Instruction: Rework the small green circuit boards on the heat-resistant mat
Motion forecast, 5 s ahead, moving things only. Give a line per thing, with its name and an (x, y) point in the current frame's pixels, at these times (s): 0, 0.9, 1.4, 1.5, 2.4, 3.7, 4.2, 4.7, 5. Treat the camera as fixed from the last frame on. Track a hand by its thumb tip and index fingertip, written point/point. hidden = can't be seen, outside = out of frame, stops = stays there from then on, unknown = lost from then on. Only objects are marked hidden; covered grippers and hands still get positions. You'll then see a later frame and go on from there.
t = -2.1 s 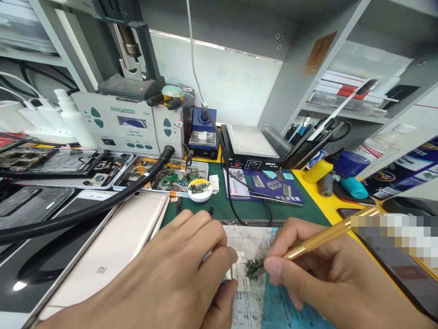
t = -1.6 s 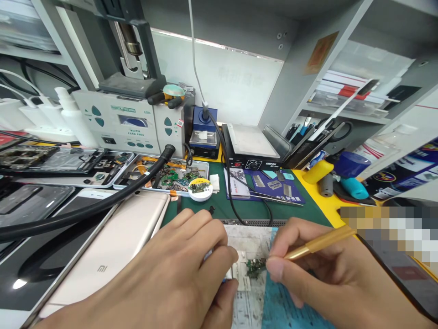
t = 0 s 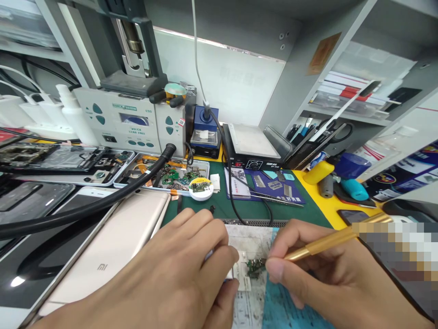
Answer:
gold-handled craft knife: (323, 243) (317, 246) stops
right hand: (256, 269)/(275, 275) (257, 266)/(277, 275) (257, 263)/(276, 272) (256, 266)/(275, 275) (255, 269)/(269, 276) (254, 264)/(267, 271) (255, 267)/(271, 273) (255, 265)/(276, 274) (254, 265)/(275, 274)

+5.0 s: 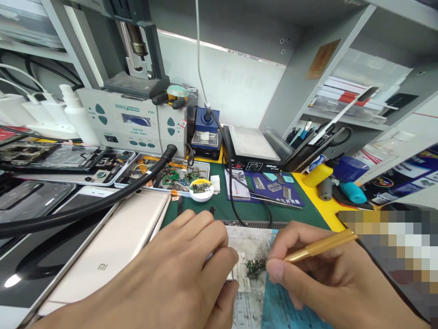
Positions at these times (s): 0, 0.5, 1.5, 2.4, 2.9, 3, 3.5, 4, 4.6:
left hand: (225, 273)/(222, 291) (226, 272)/(223, 286) (227, 269)/(223, 284) (228, 274)/(223, 286) (226, 271)/(223, 288) (227, 268)/(224, 285) (226, 275)/(223, 286) (226, 277)/(221, 290) (230, 269)/(224, 280)

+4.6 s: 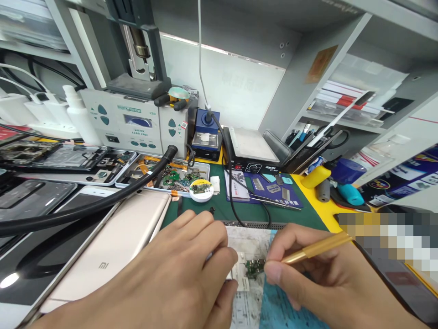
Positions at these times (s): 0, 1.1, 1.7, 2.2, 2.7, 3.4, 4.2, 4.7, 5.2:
gold-handled craft knife: (312, 250) (314, 252) (314, 252) (318, 259) (319, 258) (325, 267) stops
left hand: (229, 268)/(223, 279) (229, 272)/(222, 284) (245, 284)/(234, 269) (230, 273)/(224, 285) (228, 273)/(222, 285) (228, 267)/(223, 278) (227, 272)/(220, 278) (229, 272)/(220, 279) (232, 275)/(225, 282)
right hand: (254, 271)/(274, 277) (256, 272)/(273, 279) (256, 275)/(274, 281) (259, 280)/(274, 283) (259, 279)/(274, 281) (261, 282)/(276, 289) (269, 276)/(279, 290) (267, 275)/(277, 289) (266, 274)/(277, 288)

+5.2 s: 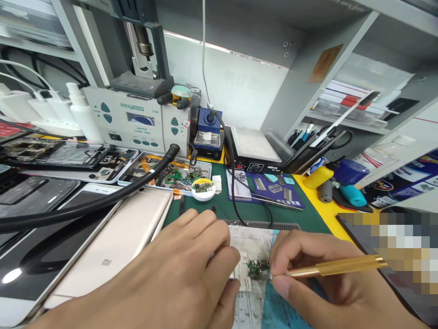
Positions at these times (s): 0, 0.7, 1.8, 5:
gold-handled craft knife: (326, 268) (323, 257) (325, 235) hidden
small green circuit board with silver shield and blue end: (250, 269) (249, 269) (257, 259) hidden
left hand: (234, 274)/(227, 281) (239, 273)/(229, 270) (262, 269)/(271, 270) unknown
right hand: (269, 274)/(279, 288) (262, 280)/(279, 279) (271, 239)/(288, 262) unknown

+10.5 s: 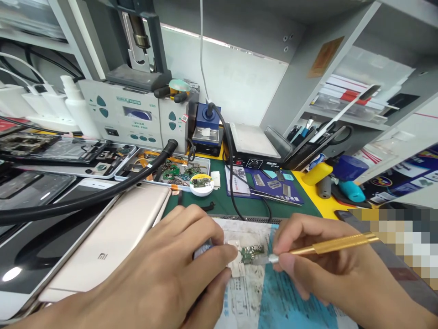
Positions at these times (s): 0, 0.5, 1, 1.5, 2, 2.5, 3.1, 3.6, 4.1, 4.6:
gold-handled craft knife: (320, 248) (316, 248) (312, 245) (318, 231) (332, 225) (297, 245) (269, 262) stops
left hand: (222, 262)/(232, 269) (225, 260)/(228, 275) (224, 261)/(223, 275) (226, 265)/(224, 283) (226, 268)/(235, 278) (227, 265)/(236, 274) (226, 267)/(233, 278) (225, 265)/(230, 281) (225, 268)/(220, 289) (225, 263)/(224, 283)
right hand: (268, 262)/(282, 267) (264, 266)/(276, 266) (268, 273)/(277, 267) (276, 245)/(282, 245) outside/(293, 211) unknown

